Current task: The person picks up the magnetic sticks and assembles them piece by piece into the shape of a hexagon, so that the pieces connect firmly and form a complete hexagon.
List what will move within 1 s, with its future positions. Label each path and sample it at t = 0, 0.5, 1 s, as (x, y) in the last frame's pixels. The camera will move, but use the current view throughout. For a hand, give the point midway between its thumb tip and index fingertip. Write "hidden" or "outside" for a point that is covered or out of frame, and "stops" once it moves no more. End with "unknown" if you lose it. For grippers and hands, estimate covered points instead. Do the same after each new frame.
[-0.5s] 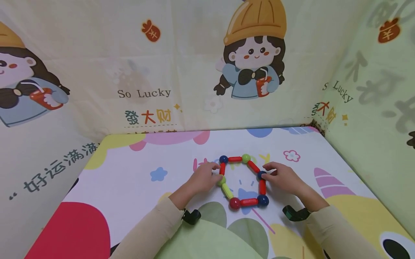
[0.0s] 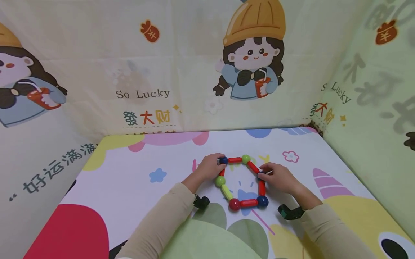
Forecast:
right hand: (260, 174) (264, 175) (268, 175)

